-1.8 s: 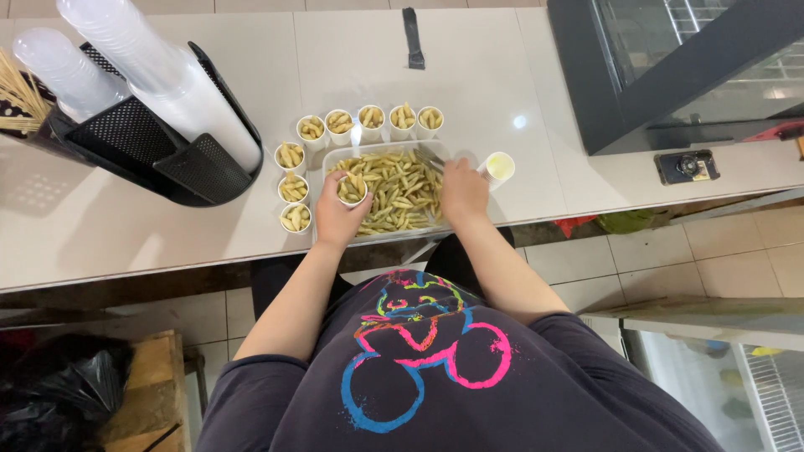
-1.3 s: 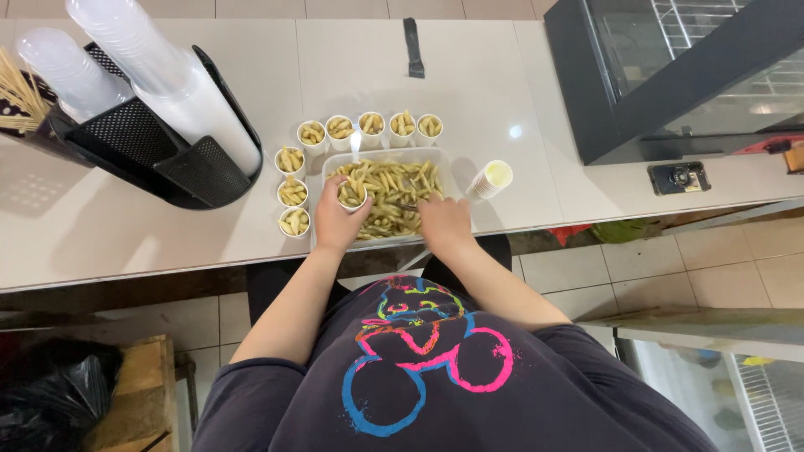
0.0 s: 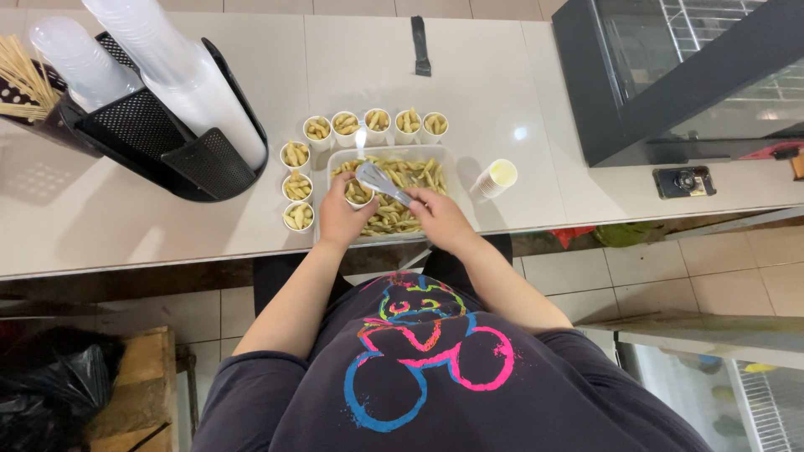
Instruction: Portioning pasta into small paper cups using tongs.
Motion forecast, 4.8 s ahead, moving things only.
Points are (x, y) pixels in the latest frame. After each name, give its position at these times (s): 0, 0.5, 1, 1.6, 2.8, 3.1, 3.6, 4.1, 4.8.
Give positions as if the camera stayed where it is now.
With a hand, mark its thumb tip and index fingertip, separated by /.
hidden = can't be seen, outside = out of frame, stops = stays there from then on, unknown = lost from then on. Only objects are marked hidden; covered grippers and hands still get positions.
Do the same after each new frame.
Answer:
white paper cup of pasta: (358, 195) (356, 195) (356, 193) (357, 194) (382, 205) (385, 210) (407, 209) (443, 199) (531, 179)
metal tongs: (389, 187) (388, 190) (390, 194) (386, 197) (427, 203) (502, 192) stops
left hand: (377, 199)/(354, 175) (376, 199)/(353, 175) (375, 200)/(353, 176) (375, 203)/(354, 175) (400, 216)/(387, 189) (403, 222)/(388, 192) (420, 218)/(400, 187) (437, 226)/(432, 181) (509, 219)/(508, 163)
right hand: (412, 206)/(405, 193) (410, 209)/(405, 194) (412, 210)/(407, 197) (409, 214)/(404, 199) (445, 226)/(452, 203) (433, 226)/(426, 191) (396, 231)/(406, 187) (428, 216)/(444, 181) (507, 195)/(523, 165)

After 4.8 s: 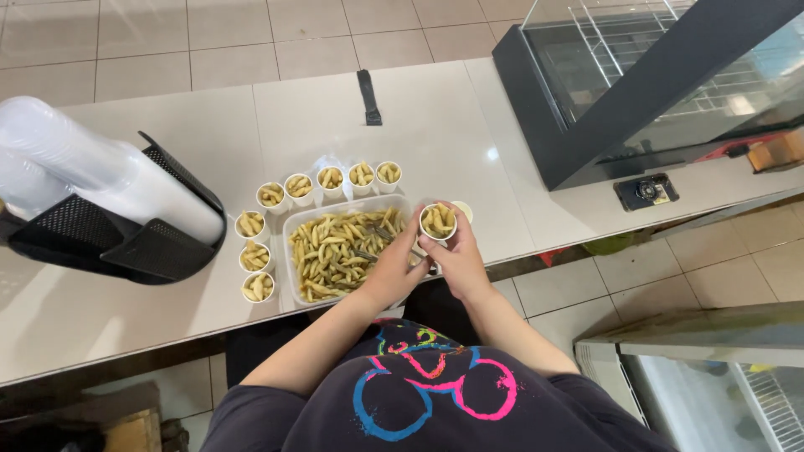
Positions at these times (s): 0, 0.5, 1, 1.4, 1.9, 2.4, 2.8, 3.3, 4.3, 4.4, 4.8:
white paper cup of pasta: (437, 222) (461, 195) (471, 143) (445, 158) (428, 165) (423, 167) stops
stack of white paper cups: (462, 211) (462, 211) (462, 211) (462, 211) (462, 211) (462, 211) (462, 211) (458, 215) (410, 231) (394, 259) (394, 279)
left hand: (431, 261)/(418, 207) (432, 224)/(424, 178) (415, 211)/(405, 174) (432, 207)/(425, 174) (433, 203)/(430, 175) (431, 207)/(427, 180) (431, 209)/(429, 183) (434, 217)/(431, 192) (387, 261)/(385, 237) (378, 272)/(382, 264) (370, 305)/(374, 298)
right hand: (422, 239)/(436, 205) (449, 211)/(459, 175) (465, 161)/(464, 127) (442, 171)/(438, 145) (428, 177)/(421, 150) (425, 179)/(419, 154) (437, 176)/(430, 149) (469, 214)/(465, 194) (409, 273)/(419, 215) (390, 308)/(393, 240) (389, 320)/(394, 260)

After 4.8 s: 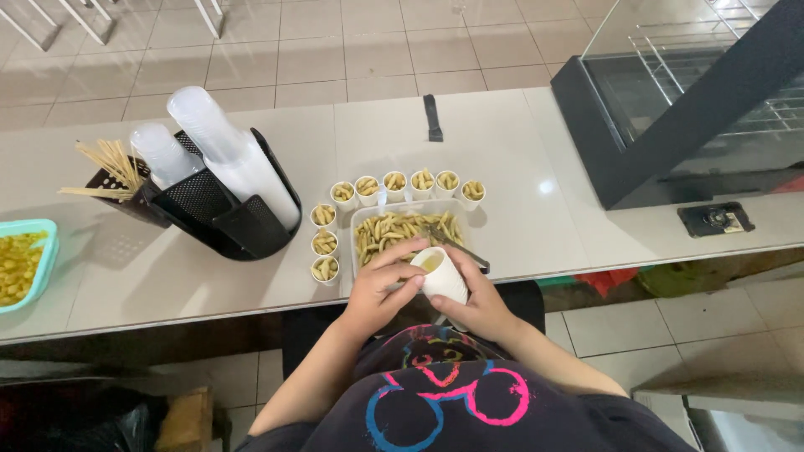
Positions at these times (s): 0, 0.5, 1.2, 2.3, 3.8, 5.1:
metal tongs: (457, 249) (457, 249) (457, 249) (457, 249) (438, 227) (411, 238)
stack of white paper cups: (440, 275) (436, 277) (455, 271) (518, 201) (499, 203) (499, 203)
white paper cup: hidden hidden (397, 248) (465, 219) (353, 224) (353, 223)
left hand: (420, 280)/(424, 276) (421, 282)/(416, 254) (413, 266)/(397, 222) (478, 235)/(471, 202) (371, 228)/(348, 213) (369, 225)/(345, 210)
right hand: (434, 301)/(442, 250) (435, 310)/(442, 255) (444, 299)/(459, 249) (504, 210)/(527, 188) (457, 236)/(453, 221) (430, 245)/(424, 235)

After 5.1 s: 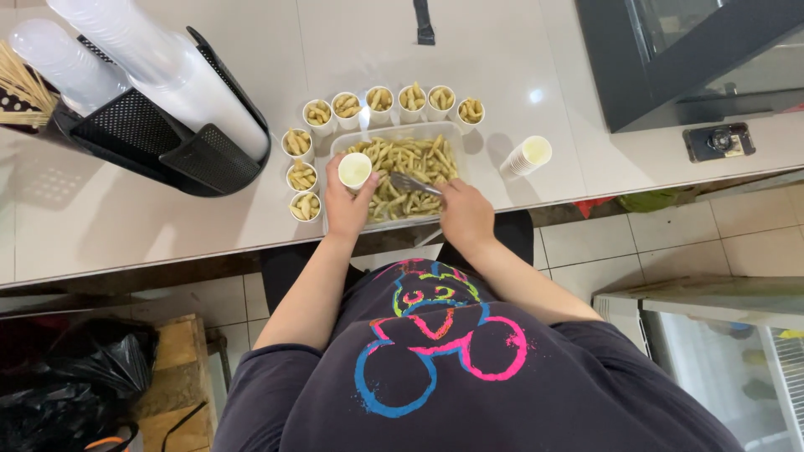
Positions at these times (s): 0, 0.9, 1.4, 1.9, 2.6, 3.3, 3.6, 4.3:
metal tongs: (420, 187) (436, 168) (434, 176) (419, 149) (415, 181) (402, 189) (443, 166) (398, 180)
right hand: (445, 199)/(438, 188) (449, 201)/(445, 181) (462, 194)/(447, 181) (444, 156)/(435, 143) (451, 187)/(431, 178) (430, 209)/(421, 194) (464, 185)/(460, 176) (419, 196)/(414, 186)

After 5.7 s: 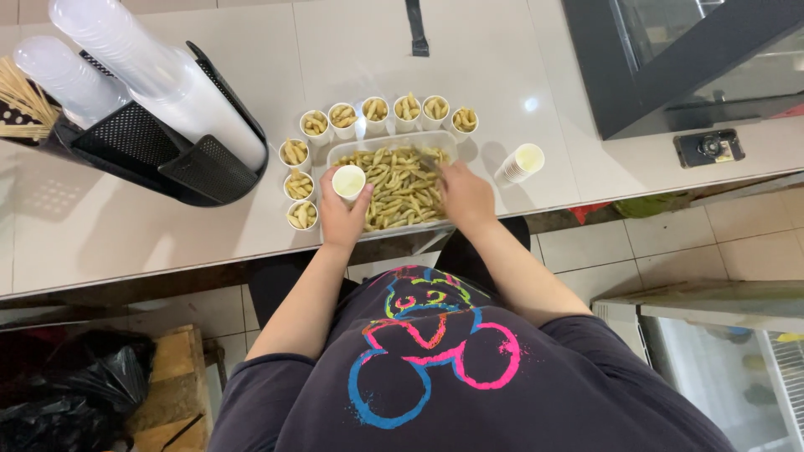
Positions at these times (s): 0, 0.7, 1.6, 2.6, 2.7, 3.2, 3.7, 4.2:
metal tongs: (433, 164) (404, 164) (395, 168) (398, 188) (404, 182) (420, 174) (412, 198) (405, 203)
white paper cup: (349, 183) (361, 185) (365, 188) (361, 186) stops
left hand: (370, 187)/(338, 167) (382, 191)/(350, 169) (386, 195)/(355, 174) (382, 192)/(352, 171) stops
right hand: (440, 181)/(441, 168) (415, 176)/(418, 169) (406, 177)/(408, 177) (420, 207)/(414, 190) (426, 201)/(420, 185) (431, 194)/(433, 176) (429, 204)/(432, 197) (420, 211)/(420, 206)

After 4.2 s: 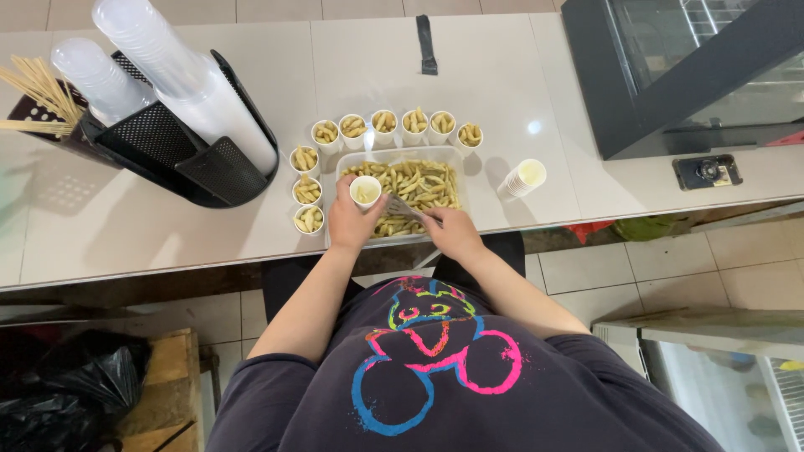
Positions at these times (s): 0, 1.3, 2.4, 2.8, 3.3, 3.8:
metal tongs: (410, 211) (440, 180) (445, 199) (448, 185) (419, 206) (400, 207)
right hand: (424, 219)/(424, 214) (454, 190)/(454, 187) (465, 210)/(460, 202) (479, 195)/(471, 187) (449, 215)/(441, 213) (417, 212)/(414, 212)

